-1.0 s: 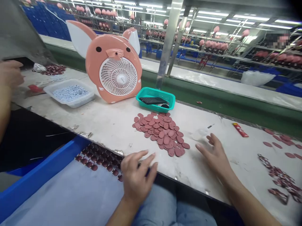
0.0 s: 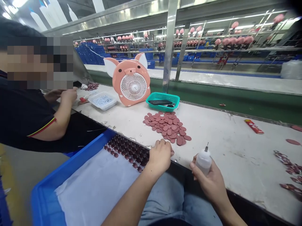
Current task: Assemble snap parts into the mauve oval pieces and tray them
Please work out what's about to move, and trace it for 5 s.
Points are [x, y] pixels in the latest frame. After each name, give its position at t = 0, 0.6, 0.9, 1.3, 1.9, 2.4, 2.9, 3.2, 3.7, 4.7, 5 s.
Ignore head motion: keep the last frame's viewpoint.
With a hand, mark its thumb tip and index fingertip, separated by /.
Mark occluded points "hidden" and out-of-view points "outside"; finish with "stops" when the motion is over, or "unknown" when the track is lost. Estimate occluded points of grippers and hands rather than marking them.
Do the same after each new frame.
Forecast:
translucent glue bottle with needle tip: [204, 162] [195, 157] [190, 158] [188, 153] [218, 168] [207, 164] [208, 162] [206, 161] [208, 160] [200, 123] [199, 126]
mauve oval piece: [172, 153] [175, 157] [177, 161] [170, 160] [170, 157] [170, 158] [169, 157] [169, 157] [169, 156] hidden hidden
left hand: [172, 152]/[170, 149] [177, 154]/[178, 151] [178, 159]/[177, 160] [168, 160]/[172, 159] [171, 155]/[170, 154] stops
right hand: [190, 161]/[193, 162] [182, 156]/[186, 156] [175, 161]/[181, 160] [186, 157]/[185, 150] [225, 174]/[210, 161] [210, 171]/[202, 159] [211, 169]/[203, 156] [208, 167]/[202, 156] [211, 163]/[203, 155] [198, 124]/[198, 122] [205, 100]/[205, 99]

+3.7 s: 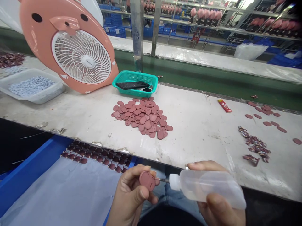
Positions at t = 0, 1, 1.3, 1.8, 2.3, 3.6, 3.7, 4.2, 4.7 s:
translucent glue bottle with needle tip: [208, 186] [181, 111] [181, 115] stops
mauve oval piece: [147, 181] hidden hidden hidden hidden [145, 193] [145, 192] [142, 187] [136, 197]
small dark red and white snap part: [160, 77] [160, 77] [160, 77] [204, 36] [162, 168] [157, 185] [157, 185] [154, 182] [151, 186]
right hand: [212, 192]/[196, 168] [180, 112]/[178, 109] [185, 81]/[184, 80] [188, 71]/[188, 70] [166, 187]/[160, 179] [158, 201]/[149, 199] [157, 200]/[148, 200] [150, 200]/[144, 195] outside/[134, 194]

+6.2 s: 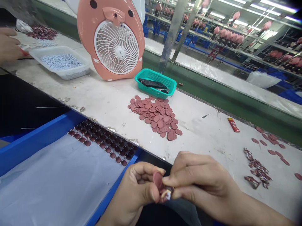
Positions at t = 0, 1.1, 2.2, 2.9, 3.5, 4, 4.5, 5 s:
translucent glue bottle with needle tip: [194, 122] [194, 122] [194, 122] [194, 122] [198, 128] [185, 153] [186, 158] [221, 171]
mauve oval piece: [158, 181] [135, 151] [90, 148] [93, 142] hidden hidden hidden hidden
small dark red and white snap part: [167, 193] [129, 159] [85, 149] hidden hidden hidden hidden hidden
mauve oval piece: hidden hidden hidden hidden hidden [163, 160] [164, 173] [164, 185]
left hand: [162, 190]/[160, 175] [135, 158]/[132, 158] [92, 147]/[90, 145] [101, 138]/[96, 133] [155, 122]/[156, 122] [162, 167]/[164, 153] [154, 162]/[152, 163] [158, 178]/[160, 180]
right hand: [174, 197]/[162, 189] [137, 164]/[133, 160] [163, 164]/[158, 163] [198, 139]/[218, 129] [194, 127]/[191, 126] [171, 161]/[169, 155] [184, 159]/[182, 148] [218, 173]/[211, 161]

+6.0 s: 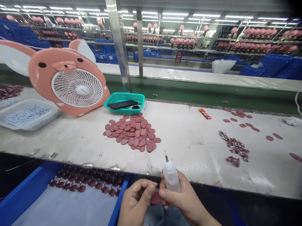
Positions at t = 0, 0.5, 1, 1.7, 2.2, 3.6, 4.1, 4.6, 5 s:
translucent glue bottle with needle tip: [172, 178] [169, 171] [186, 202] [179, 200] [178, 196] [173, 127] [175, 131] stops
mauve oval piece: [156, 198] [142, 192] [138, 199] [139, 199] [137, 198] hidden hidden [131, 181] [131, 204]
small dark red and white snap part: [155, 95] [155, 95] [155, 95] [155, 95] [155, 95] [155, 95] [205, 94] [189, 89] [98, 198]
left hand: [155, 187]/[157, 190] [140, 195]/[140, 181] [131, 203]/[133, 186] [132, 201]/[133, 186] [132, 199]/[132, 185] unknown
right hand: [159, 191]/[162, 181] [166, 177]/[168, 161] [190, 208]/[177, 184] [178, 206]/[171, 183] [173, 199]/[168, 181] [172, 126]/[171, 124] [202, 95]/[204, 94] [194, 92]/[191, 94] [130, 201]/[125, 197]

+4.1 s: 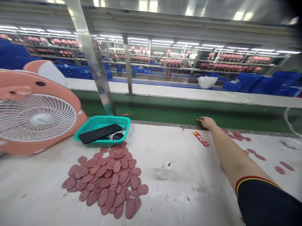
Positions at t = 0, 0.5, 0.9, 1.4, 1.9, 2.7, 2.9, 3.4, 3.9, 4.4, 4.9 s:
small dark red and white snap part: [199, 119] [180, 129] hidden hidden hidden hidden hidden hidden hidden hidden hidden
right hand: [195, 116]/[197, 115] [187, 123]/[183, 123] unknown

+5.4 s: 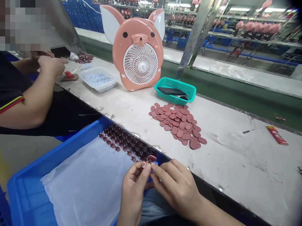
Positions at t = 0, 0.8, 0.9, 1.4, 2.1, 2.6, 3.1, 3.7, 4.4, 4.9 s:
translucent glue bottle with needle tip: [230, 138] [230, 138] [230, 138] [230, 138] [230, 138] [230, 138] [226, 145] [217, 157] [278, 203] [274, 207]
mauve oval piece: [151, 159] [119, 153] [119, 153] [121, 152] [123, 150] hidden hidden hidden hidden hidden
small dark red and white snap part: [145, 164] [115, 155] [115, 155] [116, 155] [121, 149] hidden hidden hidden hidden hidden
mauve oval piece: hidden hidden hidden hidden hidden hidden hidden [196, 166] [190, 172] [193, 174]
left hand: [150, 164]/[147, 167] [121, 154]/[118, 152] [121, 154]/[118, 152] [120, 154]/[118, 151] [124, 148]/[121, 146] [124, 144]/[121, 143] [183, 135]/[183, 132] [199, 173]/[194, 160] [186, 165]/[188, 160] [193, 172]/[191, 165]
right hand: [156, 175]/[153, 168] [183, 175]/[178, 173] [184, 175]/[178, 171] [187, 172]/[183, 170] [192, 173]/[187, 170] [216, 167]/[220, 160] unknown

